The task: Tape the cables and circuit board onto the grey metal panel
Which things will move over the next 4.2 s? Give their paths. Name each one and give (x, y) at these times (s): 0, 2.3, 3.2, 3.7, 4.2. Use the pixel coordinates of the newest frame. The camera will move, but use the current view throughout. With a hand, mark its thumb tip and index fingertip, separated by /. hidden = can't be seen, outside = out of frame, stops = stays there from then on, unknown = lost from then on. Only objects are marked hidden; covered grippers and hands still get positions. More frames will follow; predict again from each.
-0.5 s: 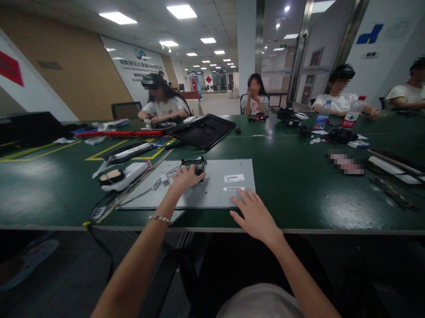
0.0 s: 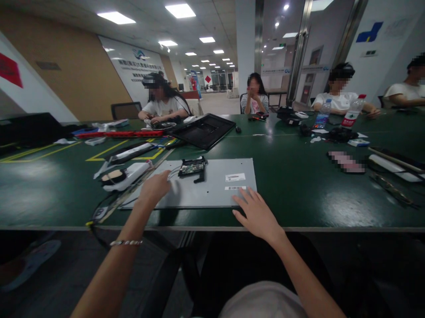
grey metal panel: (197, 184) (232, 189) (238, 189) stops

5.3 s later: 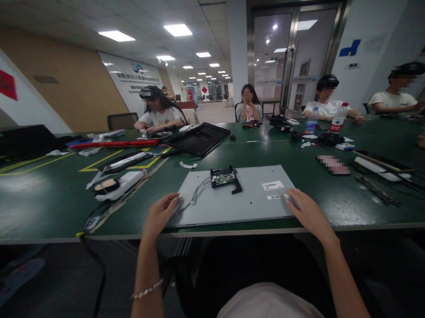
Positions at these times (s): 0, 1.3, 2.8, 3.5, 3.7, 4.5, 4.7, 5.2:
circuit board in black bracket: (224, 178) (226, 179) (234, 187) (233, 188) (234, 189) (239, 189) (242, 188) (243, 189)
grey cables: (197, 191) (195, 197) (202, 204) (201, 204) (199, 208) (206, 206) stops
left hand: (178, 200)/(180, 196) (226, 190)/(222, 178) (229, 202)/(230, 189) (228, 205)/(229, 189) (228, 205)/(230, 190) (233, 204)/(235, 193) (236, 204)/(238, 192) (237, 204)/(239, 193)
right hand: (288, 203)/(284, 192) (289, 203)/(284, 194) (292, 204)/(287, 192) (292, 205)/(289, 192) (294, 207)/(289, 192) (295, 203)/(292, 193) (298, 202)/(294, 192) (257, 207)/(250, 190)

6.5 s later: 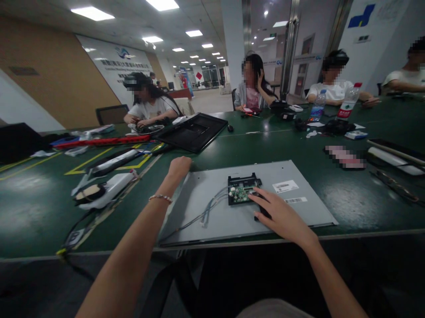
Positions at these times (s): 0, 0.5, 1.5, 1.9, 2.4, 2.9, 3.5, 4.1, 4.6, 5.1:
circuit board in black bracket: (244, 193) (246, 193) (247, 195) (246, 195) (247, 195) (246, 195) (246, 196) (246, 195) (247, 192) (252, 187)
long strip of grey tape: (197, 176) (213, 189) (202, 187) stops
right hand: (257, 214)/(249, 196) (260, 216)/(251, 197) (260, 215)/(251, 198) (260, 216)/(251, 198) (260, 215)/(252, 198) (260, 216)/(252, 199) (260, 215)/(252, 198) (261, 216)/(253, 195) (258, 232)/(249, 201) (261, 223)/(254, 196)

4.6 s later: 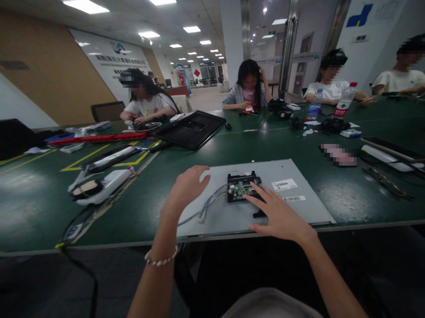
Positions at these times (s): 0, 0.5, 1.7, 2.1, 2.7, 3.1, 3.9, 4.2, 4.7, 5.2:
grey cables: (206, 205) (206, 205) (206, 205) (206, 205) (206, 205) (225, 185) (210, 197) (223, 187) stops
long strip of grey tape: (199, 182) (199, 182) (202, 187) (204, 180) (217, 188) (221, 193) (213, 187) (213, 187) (219, 193) (220, 194)
left hand: (209, 176)/(211, 171) (210, 194)/(207, 184) (205, 191)/(206, 184) (204, 182)/(205, 179) (218, 199)/(222, 199) (220, 200)/(224, 195) (211, 202)/(216, 191) (216, 202)/(222, 193) (221, 197)/(222, 190) (223, 198)/(219, 187)
right hand: (253, 226)/(245, 197) (257, 218)/(250, 192) (254, 236)/(243, 223) (254, 237)/(243, 222) (237, 209)/(226, 193) (230, 197)/(221, 192) (226, 202)/(219, 200) (226, 204)/(220, 204) (225, 232)/(223, 209) (308, 200)/(300, 189)

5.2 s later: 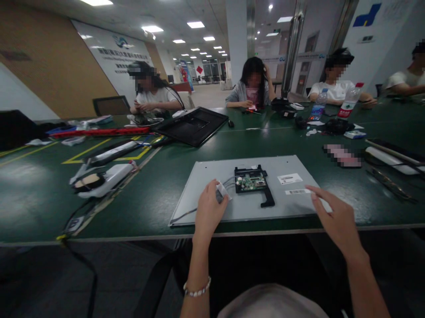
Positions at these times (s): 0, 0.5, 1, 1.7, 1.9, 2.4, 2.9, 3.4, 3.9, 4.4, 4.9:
grey metal panel: (250, 188) (246, 190) (223, 187) (201, 184) stops
circuit board in black bracket: (251, 181) (251, 181) (251, 181) (251, 181) (203, 176) (195, 166) stops
long strip of grey tape: (223, 191) (171, 185) (171, 185) (171, 185) (171, 185) (171, 185) (170, 163) (170, 151) (185, 151) stops
left hand: (224, 195)/(221, 184) (212, 192)/(212, 184) (250, 205)/(256, 197) (229, 198)/(228, 184) (215, 193)/(211, 177) (210, 178)/(204, 166) (181, 179)/(178, 171) (170, 154)/(173, 151) (189, 152)/(191, 150) (202, 157)/(204, 154) (188, 158)/(190, 158)
right hand: (311, 200)/(303, 189) (305, 203)/(300, 189) (269, 212)/(266, 191) (242, 212)/(238, 193) (240, 212)/(238, 193) unknown

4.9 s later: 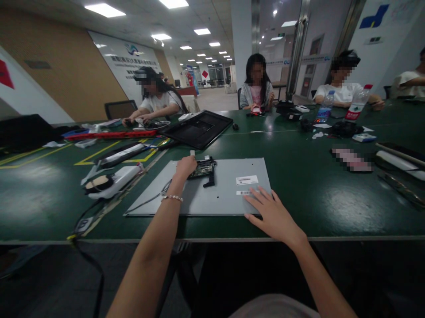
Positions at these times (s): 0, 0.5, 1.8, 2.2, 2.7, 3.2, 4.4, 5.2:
grey metal panel: (209, 185) (209, 185) (235, 192) (245, 193) (247, 192) stops
circuit board in black bracket: (203, 169) (203, 169) (203, 169) (203, 169) (203, 169) (203, 169) (236, 174) (253, 188)
grey cables: (165, 186) (165, 186) (165, 186) (165, 186) (165, 186) (165, 186) (165, 186) (218, 213)
short piece of grey tape: hidden (187, 159) (207, 157) stops
left hand: (194, 160)/(195, 159) (185, 158)/(187, 154) (178, 195)/(170, 188) (192, 201)/(179, 190) (196, 199)/(185, 189) (204, 202)/(198, 194) (226, 186)/(229, 163) (244, 204)/(242, 175)
right hand: (246, 216)/(244, 197) (247, 216)/(244, 198) (302, 204)/(296, 195) (308, 204)/(305, 195) (307, 207)/(305, 196) (311, 209)/(308, 198) stops

